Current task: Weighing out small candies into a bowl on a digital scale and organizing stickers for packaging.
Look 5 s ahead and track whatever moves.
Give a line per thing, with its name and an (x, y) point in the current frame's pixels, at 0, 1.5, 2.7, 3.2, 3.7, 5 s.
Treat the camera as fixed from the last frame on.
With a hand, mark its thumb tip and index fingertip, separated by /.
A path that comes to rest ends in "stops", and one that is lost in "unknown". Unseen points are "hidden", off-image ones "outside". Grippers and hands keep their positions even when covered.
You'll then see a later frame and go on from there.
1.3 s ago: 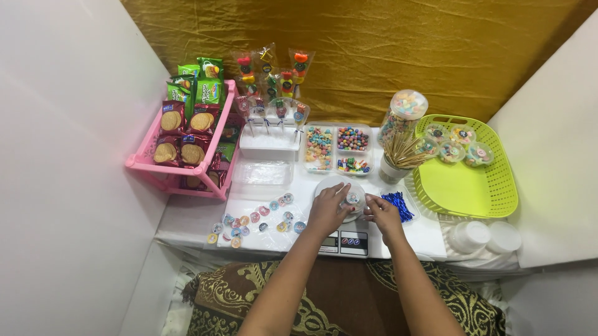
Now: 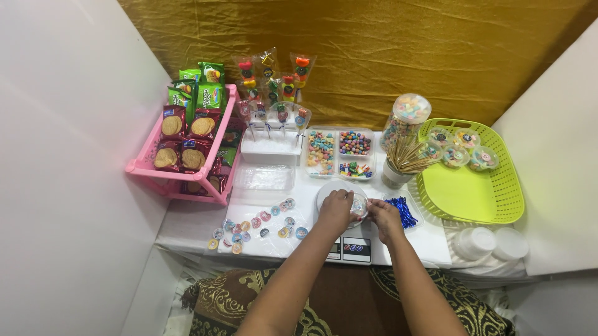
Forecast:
left hand: (358, 218)/(351, 194) (340, 205)/(338, 189) (319, 207)/(313, 196) (320, 215)/(315, 203) (318, 218)/(317, 204) (329, 212)/(325, 197)
right hand: (366, 204)/(366, 201) (371, 209)/(356, 198) (374, 208)/(375, 206) (367, 219)/(376, 207) (350, 240)/(370, 212) (348, 239)/(370, 207)

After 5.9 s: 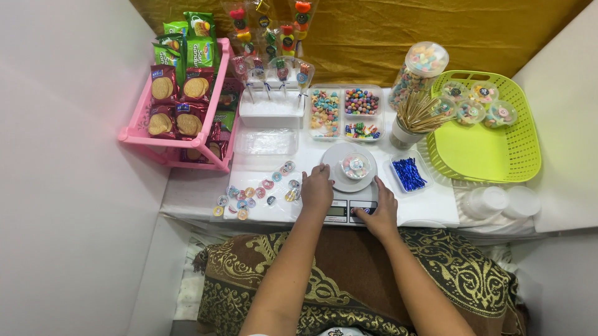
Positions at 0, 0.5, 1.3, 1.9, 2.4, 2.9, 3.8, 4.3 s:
lidded candy cup with sticker: (355, 166) (355, 166) (355, 166) (355, 166) (357, 170) (371, 180) (466, 137) (454, 128)
left hand: (330, 182)/(327, 167) (330, 182)/(327, 167) (328, 183)/(326, 168) (329, 182)/(327, 167) (332, 177)/(328, 164) (365, 179)/(363, 167) (355, 159)/(359, 154) (350, 157)/(355, 154)
right hand: (353, 207)/(375, 174) (373, 196)/(381, 179) (353, 210)/(375, 175) (367, 176)/(375, 166) (366, 171)/(368, 162) (369, 188)/(376, 172) (473, 143)/(478, 134) (467, 128)/(470, 124)

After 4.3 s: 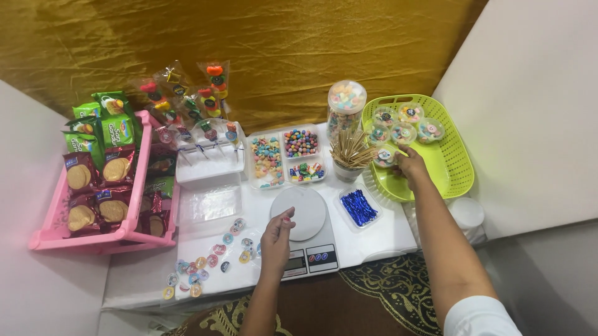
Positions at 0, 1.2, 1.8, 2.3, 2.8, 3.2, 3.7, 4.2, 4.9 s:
clear plastic portion cup: hidden (441, 220) (426, 214) (295, 222) stops
clear plastic spoon: hidden hidden hidden hidden hidden (298, 184) (279, 159) (256, 154) (259, 161)
left hand: (285, 216)/(292, 208) (302, 223)/(306, 214) (319, 234)/(315, 217) (279, 223)/(270, 208) (268, 230)/(253, 208) (270, 241)/(253, 206) (275, 241)/(256, 209) stops
right hand: (397, 152)/(400, 147) (434, 224)/(444, 200) (431, 220)/(441, 194) (341, 216)/(337, 204) (347, 201)/(344, 196) (299, 194)/(301, 184) (283, 159)/(280, 156) (266, 156)/(262, 153) (270, 161)/(264, 157)

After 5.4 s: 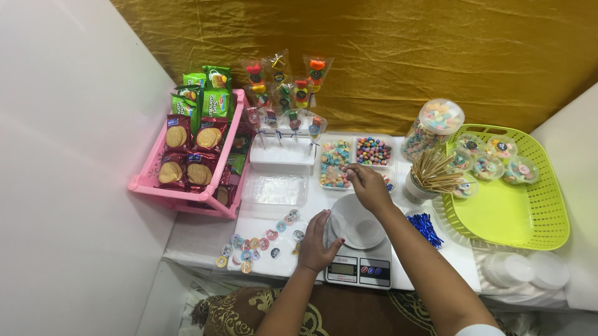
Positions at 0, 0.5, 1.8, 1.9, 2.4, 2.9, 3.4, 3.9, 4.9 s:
clear plastic spoon: (341, 173) (346, 168) (364, 181) (374, 186) (384, 217) (379, 219) (348, 173) (346, 171) (355, 177)
right hand: (349, 172)/(344, 170) (357, 166)/(350, 165) (395, 180)/(385, 177) (403, 185)/(393, 183) (423, 214)/(413, 213) (409, 219)/(398, 219) (359, 171)/(352, 170) (358, 165)/(351, 166) (382, 172)/(372, 171)

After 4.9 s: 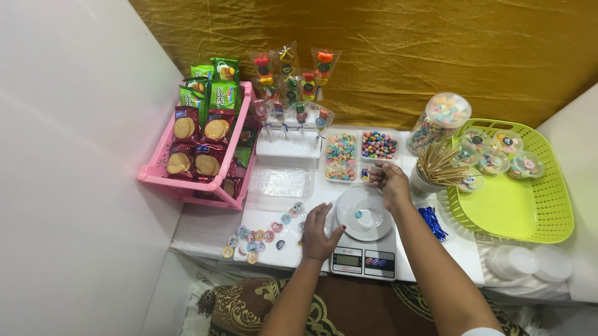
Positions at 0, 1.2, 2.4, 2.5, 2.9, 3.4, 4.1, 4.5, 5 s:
clear plastic spoon: (360, 170) (378, 215) (350, 163) (351, 163) (355, 165) (357, 165) (389, 205) (380, 216) (366, 174)
right hand: (387, 164)/(377, 163) (400, 210)/(391, 213) (360, 159)/(353, 160) (364, 158)/(357, 159) (377, 163)/(367, 162) (379, 163)/(371, 161) (423, 201)/(413, 202) (396, 217)/(389, 217) (384, 174)/(377, 172)

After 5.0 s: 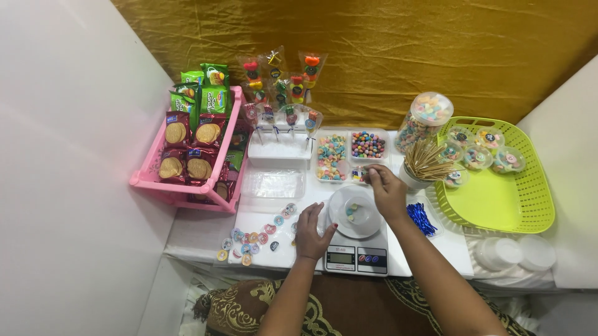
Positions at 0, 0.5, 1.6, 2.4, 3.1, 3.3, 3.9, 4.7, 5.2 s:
clear plastic spoon: (354, 172) (340, 161) (344, 167) (380, 199) (366, 212) (367, 212) (340, 166) (347, 166) (346, 161)
right hand: (372, 171)/(365, 169) (351, 159)/(344, 158) (366, 164)/(357, 163) (416, 196)/(407, 196) (378, 213)/(374, 213) (379, 213)/(374, 213) (351, 164)/(345, 163) (369, 161)/(361, 160) (355, 157)/(351, 161)

